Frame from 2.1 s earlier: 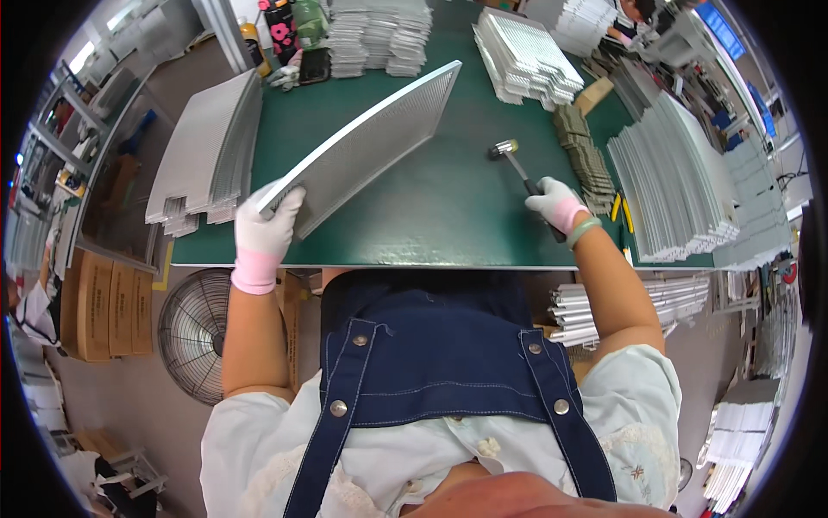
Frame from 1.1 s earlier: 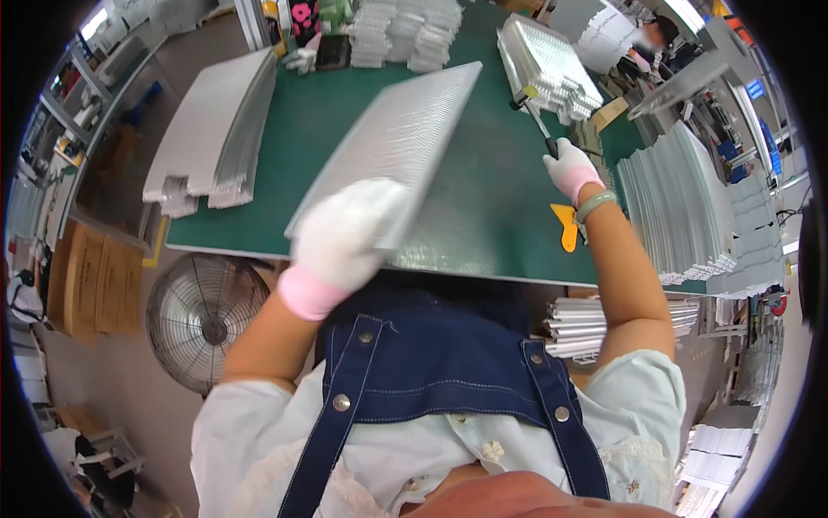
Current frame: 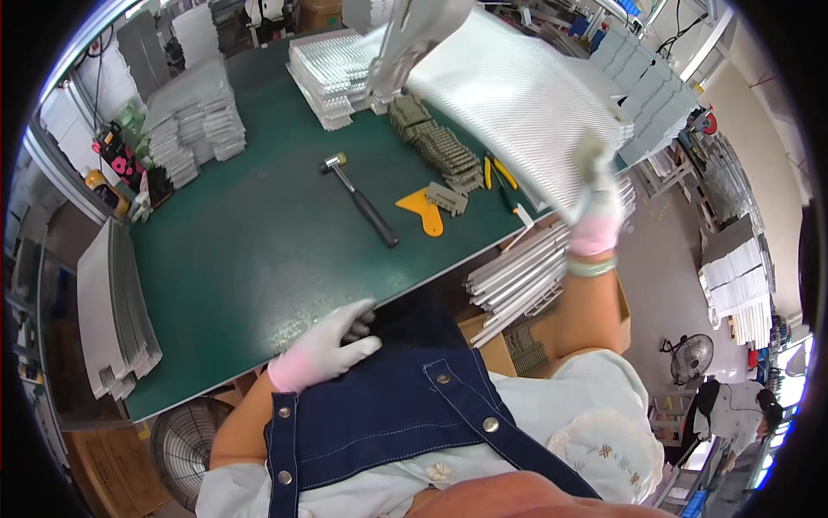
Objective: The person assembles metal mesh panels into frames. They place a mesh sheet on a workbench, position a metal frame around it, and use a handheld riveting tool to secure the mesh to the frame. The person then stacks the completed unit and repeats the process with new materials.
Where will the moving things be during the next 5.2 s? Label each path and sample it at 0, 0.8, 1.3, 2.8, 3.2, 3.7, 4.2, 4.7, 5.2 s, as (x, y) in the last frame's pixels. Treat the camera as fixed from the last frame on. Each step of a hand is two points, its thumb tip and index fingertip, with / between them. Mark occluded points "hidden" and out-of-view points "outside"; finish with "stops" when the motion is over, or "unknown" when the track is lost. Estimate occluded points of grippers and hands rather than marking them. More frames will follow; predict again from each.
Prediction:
framed metal mesh panel: (517, 104) (566, 78) (551, 83) stops
notched fine mesh sheet: (98, 304) (98, 304) (106, 299) (282, 245) (274, 242) stops
notched fine mesh sheet: hidden hidden hidden (278, 244) (264, 216) (89, 310) (101, 310) stops
notched coarse mesh sheet: (188, 93) (188, 93) (188, 93) (188, 93) (188, 93) (188, 93) (188, 93) (188, 89) (158, 66)
left hand: (375, 344)/(368, 302) (338, 323)/(331, 300) (102, 358)/(81, 362) (264, 304)/(242, 303) (243, 286)/(228, 277) (80, 368)/(68, 364) (103, 221)/(93, 228) (165, 108)/(145, 111) (104, 82)/(109, 72)
right hand: (602, 156)/(587, 141) (619, 102)/(636, 108) (389, 284)/(377, 266) (326, 241)/(342, 216) (321, 241)/(333, 191) (326, 282)/(313, 251) (342, 291)/(337, 269) (341, 297)/(333, 271) (336, 289)/(327, 261)

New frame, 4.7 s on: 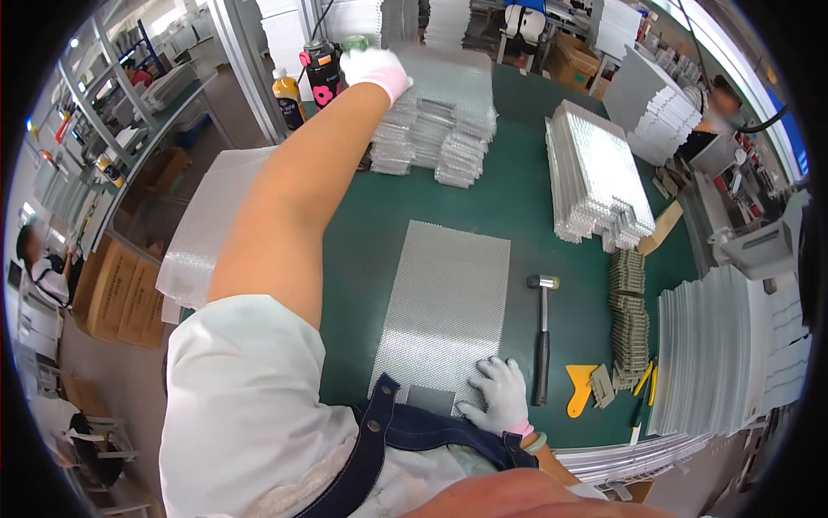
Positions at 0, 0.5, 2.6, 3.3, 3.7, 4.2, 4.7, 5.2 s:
notched coarse mesh sheet: (442, 78) (436, 37) (448, 319) stops
shiny notched mesh sheet: (605, 168) (605, 168) (605, 168) (605, 168) (605, 168) (601, 165) (620, 144) (652, 166)
left hand: (405, 78)/(380, 64) (350, 3)/outside (403, 344)/(382, 320) (401, 343)/(402, 307) (409, 358)/(397, 318) stops
right hand: (462, 407)/(473, 381) (466, 405)/(478, 379) (473, 362)/(511, 347) (466, 370)/(486, 332) (602, 166)/(618, 172) (628, 214)/(649, 202) (664, 169)/(694, 170) (706, 210)/(715, 210)

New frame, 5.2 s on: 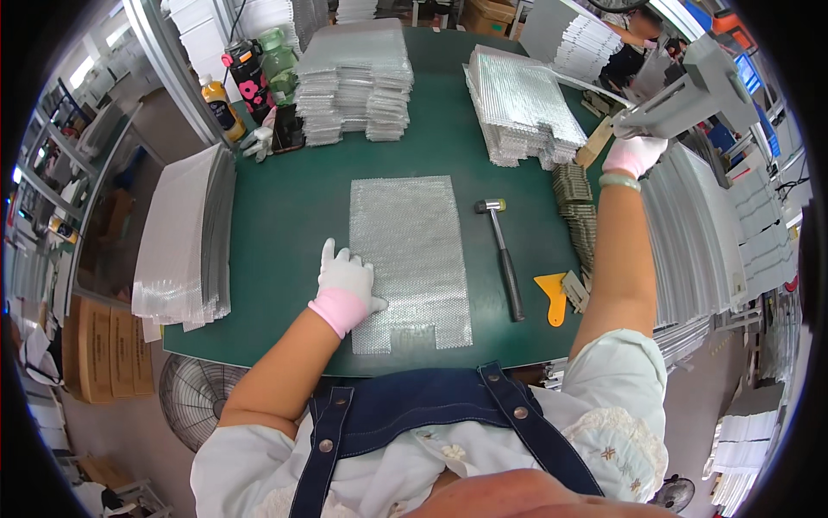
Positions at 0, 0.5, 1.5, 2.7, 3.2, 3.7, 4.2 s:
shiny notched mesh sheet: (576, 84) (545, 113) (592, 141) (410, 281) stops
shiny notched mesh sheet: (524, 97) (529, 103) (510, 112) (551, 196) (551, 196) (551, 196) hidden
left hand: (382, 307)/(362, 273) (382, 305)/(361, 275) (385, 289)/(363, 273) (383, 288)/(350, 265) (377, 285)/(350, 275) (387, 314)/(376, 271) (387, 322)/(382, 281)
right hand: (636, 111)/(646, 111) (601, 168)/(591, 170) (612, 209)/(608, 203) (456, 304)/(482, 296) (452, 304)/(480, 298) (445, 318)/(452, 288) (575, 283)/(585, 274)

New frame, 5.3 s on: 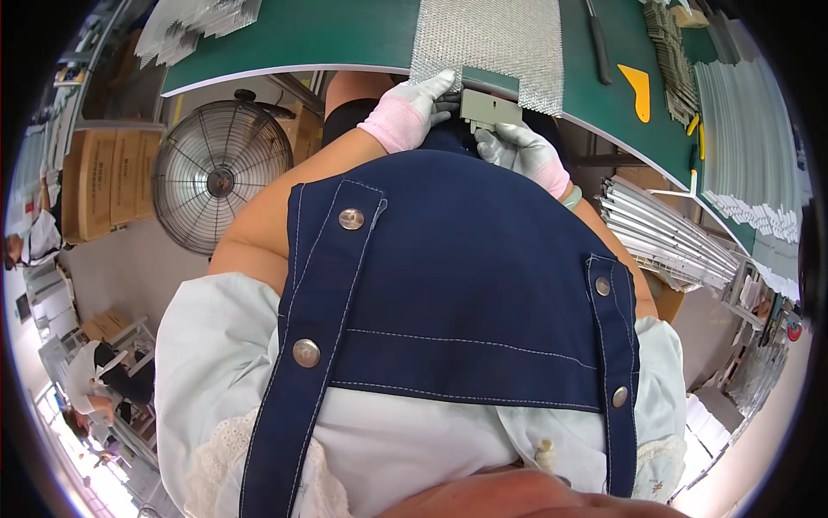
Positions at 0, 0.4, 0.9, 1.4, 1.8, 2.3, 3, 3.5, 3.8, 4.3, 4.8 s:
shiny notched mesh sheet: (489, 36) (489, 38) (486, 39) (487, 38) (516, 37) stops
gray-green plastic latch: (490, 110) (490, 110) (486, 103) (485, 102) (489, 95) (500, 91) (504, 114) (487, 96) stops
bendable aluminum frame strip: hidden hidden hidden hidden hidden hidden hidden hidden hidden (669, 255) (581, 136)
left hand: (447, 72)/(458, 82) (448, 75)/(462, 86) (468, 99)/(470, 109) (467, 95)/(469, 111) (464, 51)/(468, 19) (506, 65)/(515, 28) (507, 82)/(519, 48) (476, 125)/(523, 78) (515, 106)/(542, 66) (560, 142)/(584, 103) unknown
right hand: (500, 127)/(486, 112) (502, 125)/(493, 108) (498, 116)/(489, 107) (535, 100)/(517, 100) (488, 100)/(466, 127) (501, 84)/(476, 108) (506, 107)/(482, 119) (540, 161)/(536, 167) (613, 236)/(600, 250) (669, 249)/(657, 236) (720, 277)/(722, 258)

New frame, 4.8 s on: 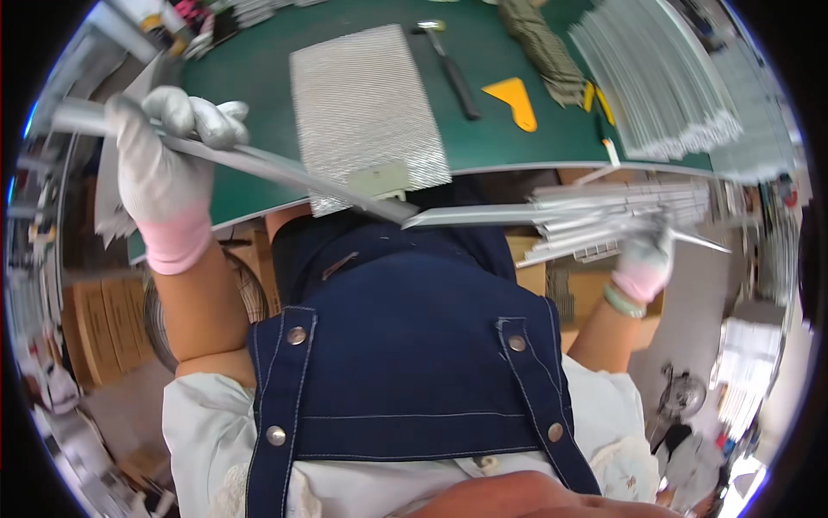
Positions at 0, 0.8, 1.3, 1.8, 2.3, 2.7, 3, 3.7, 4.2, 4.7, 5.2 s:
shiny notched mesh sheet: (366, 114) (366, 114) (366, 114) (333, 149) (337, 162) (337, 158) (334, 157) (336, 170) (345, 174) (348, 174) (344, 179)
gray-green plastic latch: (378, 181) (378, 181) (378, 181) (371, 199) (371, 212) (369, 201) (368, 201) (365, 212) stops
bendable aluminum frame strip: (411, 219) (385, 233) (377, 251) (381, 256) (381, 262) (372, 254) (370, 254) (366, 249) (367, 234) (368, 231) (365, 238)
left hand: (104, 117)/(180, 129) (306, 191)/(287, 203) (297, 220)/(309, 227) (305, 234)/(315, 236) (309, 249)/(319, 238) (296, 225)/(307, 215) (301, 230)/(308, 222) (292, 228)/(304, 224) (325, 244)/(313, 211) (312, 216)/(323, 208) (305, 225)/(317, 218)
right hand: (670, 223)/(665, 203) (428, 138)/(429, 96) (424, 147)/(432, 117) (430, 187)/(439, 179) (429, 203)/(429, 190) (423, 193)/(419, 179) (424, 195)/(418, 182) (415, 193)/(407, 188) (408, 179)/(404, 176) (405, 183)/(400, 181) (412, 196)/(407, 197)

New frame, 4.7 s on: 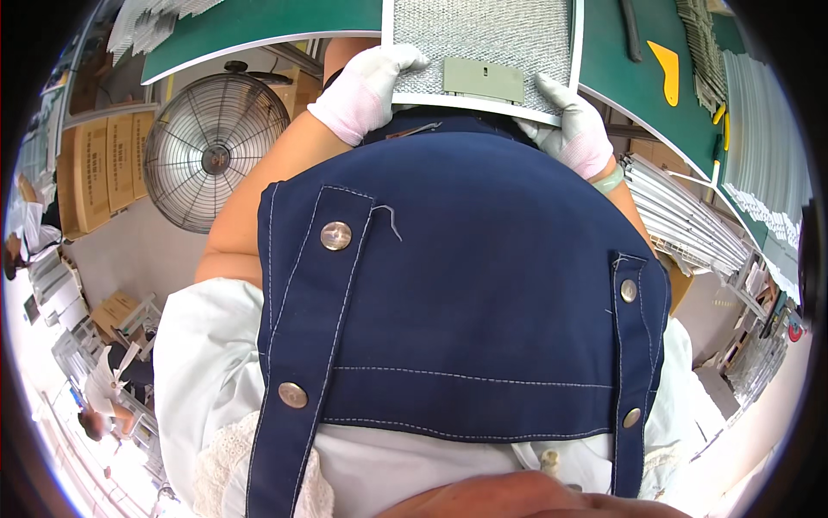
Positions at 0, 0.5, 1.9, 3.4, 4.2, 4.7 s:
shiny notched mesh sheet: (483, 32) (481, 35) (449, 5) (524, 75) (489, 68) (494, 73)
gray-green plastic latch: (483, 80) (476, 83) (439, 126) (733, 238) hidden hidden
bendable aluminum frame strip: (476, 104) (473, 109) (456, 152) (686, 200) (696, 206) (706, 201)
left hand: (418, 59)/(429, 55) (409, 64)/(420, 64) outside unknown
right hand: (544, 76)/(532, 71) (546, 93)/(537, 91) (547, 95)/(525, 69) (679, 56)/(677, 63) outside outside

